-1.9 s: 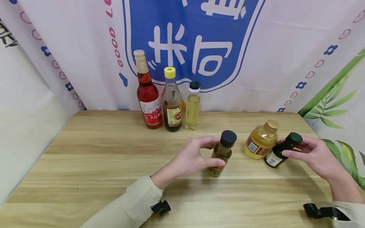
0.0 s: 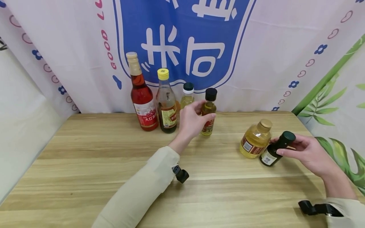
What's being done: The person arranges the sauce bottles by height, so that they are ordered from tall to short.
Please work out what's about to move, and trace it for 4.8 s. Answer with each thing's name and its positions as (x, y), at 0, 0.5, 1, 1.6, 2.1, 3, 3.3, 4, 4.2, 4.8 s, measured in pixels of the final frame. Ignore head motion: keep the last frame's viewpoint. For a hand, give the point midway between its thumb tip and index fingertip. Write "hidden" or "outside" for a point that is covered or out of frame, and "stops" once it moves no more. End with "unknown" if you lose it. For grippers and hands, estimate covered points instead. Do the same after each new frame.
left hand: (206, 107) (205, 106) (204, 106) (202, 107) (202, 107) (201, 110) (212, 114) (248, 130) (250, 132) (253, 134)

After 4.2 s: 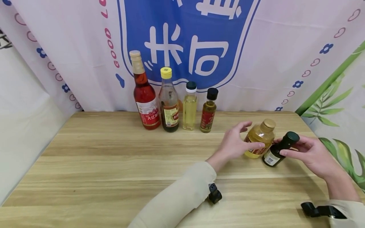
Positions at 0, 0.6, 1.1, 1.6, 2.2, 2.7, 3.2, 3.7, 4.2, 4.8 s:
squat yellow oil bottle with gold cap: (259, 139) (259, 139) (260, 139) (260, 139) (260, 138) (260, 136) (246, 120) (236, 113) (233, 114) (232, 114)
left hand: (253, 132) (256, 134) (256, 134) (257, 134) (257, 133) (255, 132) (242, 116) (231, 110) (228, 111) (227, 111)

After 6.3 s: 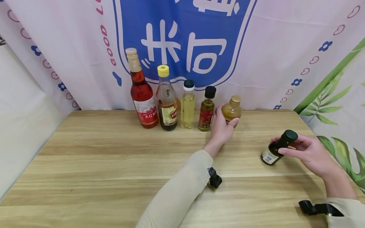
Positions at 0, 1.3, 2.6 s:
small dark green bottle with white label: (277, 149) (275, 141) (251, 118)
right hand: (272, 144) (271, 135) (247, 113)

